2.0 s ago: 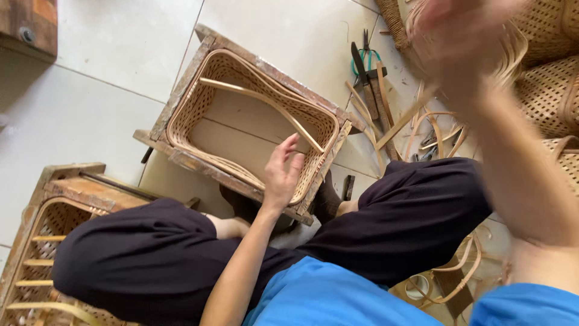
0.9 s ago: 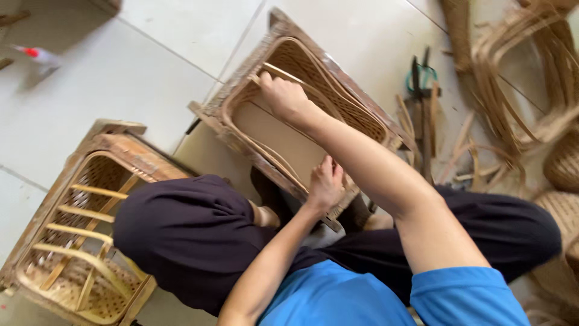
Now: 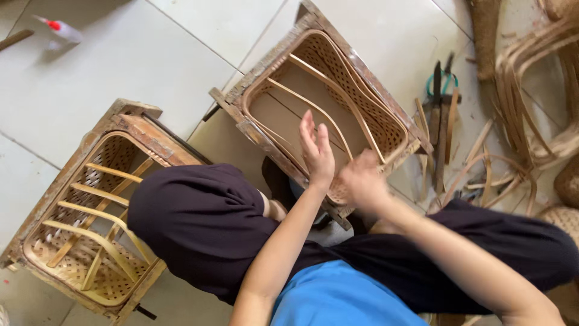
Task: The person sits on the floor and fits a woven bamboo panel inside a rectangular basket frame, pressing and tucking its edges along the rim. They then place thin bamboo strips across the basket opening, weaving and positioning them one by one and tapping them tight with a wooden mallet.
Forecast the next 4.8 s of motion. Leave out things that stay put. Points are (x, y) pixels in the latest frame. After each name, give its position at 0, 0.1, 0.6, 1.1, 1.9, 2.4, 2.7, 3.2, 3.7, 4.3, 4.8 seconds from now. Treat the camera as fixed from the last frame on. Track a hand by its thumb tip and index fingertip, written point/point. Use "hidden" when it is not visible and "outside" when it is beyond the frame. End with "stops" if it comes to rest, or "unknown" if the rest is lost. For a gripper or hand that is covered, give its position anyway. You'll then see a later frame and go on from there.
wooden frame holding a woven bamboo basket: (322, 118) (323, 118) (339, 79) (342, 89) (320, 110) (323, 106) (322, 106) (320, 104) (323, 105) (319, 106) (312, 110)
hammer with wooden handle: (443, 118) (443, 118) (443, 118) (443, 118) (458, 113) (435, 174) (411, 183) (414, 173) (403, 183) (443, 139) (444, 184)
left hand: (327, 123)/(312, 108) (334, 130)/(321, 108) (59, 236)/(46, 216) (299, 154)/(315, 122) (306, 184)/(319, 152) (314, 179)/(324, 150) (315, 180)/(324, 152) (312, 180)/(324, 151) (317, 179)/(326, 151) (314, 179)/(324, 151) (317, 186)/(327, 157)
right hand: (331, 190)/(341, 170) (330, 220)/(332, 191) (368, 161)/(363, 144) (477, 135)/(479, 121) (443, 126)/(458, 120) (417, 188)/(424, 173) (393, 204)/(400, 179) (394, 195)/(401, 180) (394, 208)/(397, 185) (407, 170)/(412, 161) (406, 202)/(420, 197)

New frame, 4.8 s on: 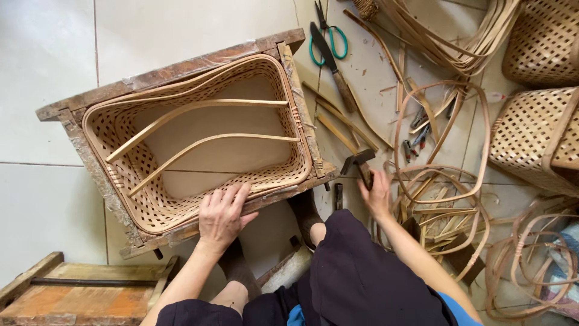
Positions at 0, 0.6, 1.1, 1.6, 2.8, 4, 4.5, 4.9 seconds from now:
wooden frame holding a woven bamboo basket: (199, 147) (204, 142) (208, 140) (205, 139) (211, 138) stops
hammer with wooden handle: (361, 167) (352, 158) stops
black-bladed knife with wooden handle: (333, 68) (333, 68) (333, 68) (333, 68) (333, 68) (333, 68) (330, 61) (367, 31)
short bamboo strip: hidden (325, 105) (284, 126) (270, 131) (275, 128) (339, 102) (329, 104) (329, 104)
left hand: (255, 214)/(245, 183) (263, 211)/(253, 182) (262, 209)/(255, 186) (269, 208)/(254, 180) (208, 74)/(202, 68) (195, 112)/(195, 82) (198, 115)/(192, 86) (196, 112)/(198, 83)
right hand: (356, 171)/(367, 159) (330, 92)/(330, 83) (275, 41)/(267, 51) (243, 59)/(242, 71) (255, 67)/(254, 69) (337, 105)/(337, 99) (332, 84)/(336, 66) (355, 48)/(358, 31)

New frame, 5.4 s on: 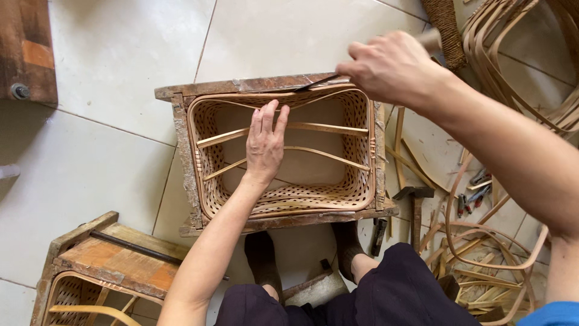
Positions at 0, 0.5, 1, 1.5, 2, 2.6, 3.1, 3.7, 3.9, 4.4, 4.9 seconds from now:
black-bladed knife with wooden handle: (366, 65) (335, 55) (350, 57) (316, 77) (285, 76) (297, 75) (355, 76) (334, 77) (353, 73) (352, 76) (374, 68)
left hand: (269, 128)/(285, 101) (274, 127)/(288, 97) (280, 111)/(286, 90) (293, 111)/(291, 90) (296, 121)/(291, 110) (286, 119)/(288, 96) (283, 124)/(286, 101) (277, 128)/(285, 103) (279, 127)/(288, 101) (272, 127)/(285, 100) (269, 129)/(284, 104)
right hand: (348, 70)/(349, 66) (318, 81)/(346, 61) (319, 59)/(321, 57) (264, 92)/(245, 74) (226, 86)/(208, 73) (240, 88)/(232, 72) (294, 88)/(277, 76) (281, 87)/(272, 72) (306, 84)/(297, 72) (307, 85)/(289, 75) (316, 85)/(298, 73)

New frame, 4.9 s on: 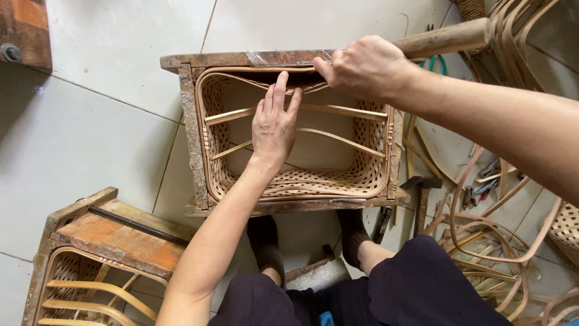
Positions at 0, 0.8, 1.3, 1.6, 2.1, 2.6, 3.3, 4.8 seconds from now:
black-bladed knife with wooden handle: (398, 50) (462, 55) (483, 48) (406, 74) (424, 73) (572, 110) (452, 138) (452, 138)
short bamboo strip: hidden hidden hidden hidden hidden hidden (419, 166) (329, 197)
left hand: (278, 110)/(297, 84) (282, 111)/(299, 85) (282, 113)/(298, 87) (283, 114)/(298, 87) (274, 112)/(292, 88) (282, 117)/(291, 86) (305, 222)/(312, 194) (311, 220)/(318, 192)
right hand: (333, 65)/(314, 52) (396, 66)/(374, 49) (406, 63)/(388, 61) (349, 83)/(346, 65) (393, 64)/(390, 67) (561, 74)/(546, 75) (396, 148)/(401, 140) (336, 206)/(334, 199)

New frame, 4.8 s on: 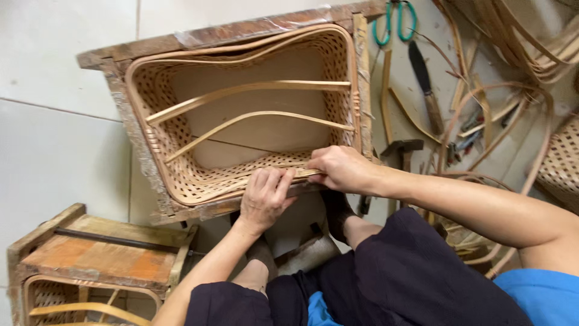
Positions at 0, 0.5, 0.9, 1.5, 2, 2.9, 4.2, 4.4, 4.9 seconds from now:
short bamboo strip: (385, 95) (385, 95) (385, 95) (385, 95) (385, 95) (321, 112) (292, 121) (288, 118) (266, 93)
short bamboo strip: (308, 172) (312, 146) (317, 117) (322, 123) (316, 122) (316, 88) stops
left hand: (292, 199)/(293, 170) (293, 196)/(292, 175) (293, 199)/(291, 175) (272, 46)/(269, 27) (265, 46)/(263, 35) (274, 202)/(269, 181) (248, 47)/(240, 39) (249, 41)/(240, 35) (224, 44)/(214, 33)
right hand: (315, 180)/(311, 173) (312, 99)/(309, 92) (311, 35)/(302, 43) (289, 46)/(296, 49) (299, 59)/(302, 53) (329, 31)/(321, 26) (263, 58)/(267, 52) (264, 66)/(270, 50) (234, 50)/(221, 8)

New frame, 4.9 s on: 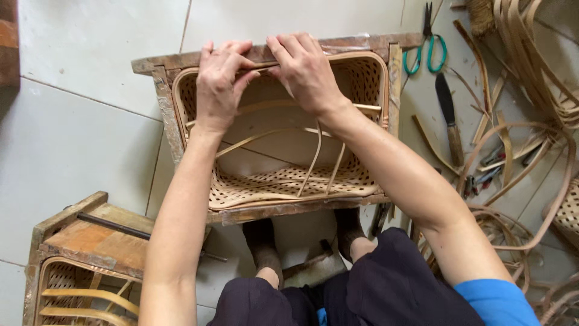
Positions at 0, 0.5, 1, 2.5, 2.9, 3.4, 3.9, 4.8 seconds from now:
short curved bamboo strip: (432, 148) (432, 148) (432, 148) (314, 149) (315, 140) (316, 144) (303, 146) (301, 142)
left hand: (265, 65)/(257, 55) (267, 194)/(259, 162) (263, 218)/(259, 193) (300, 220)/(295, 201) (291, 169)/(282, 156) (266, 78)/(261, 73) (256, 87)/(260, 79) (234, 99)/(234, 92)
right hand: (271, 70)/(266, 32) (277, 184)/(265, 154) (287, 212)/(270, 192) (315, 63)/(304, 74) (295, 74)/(294, 84) (284, 89)/(290, 88) (288, 110)/(283, 87) (531, 88)/(532, 90)

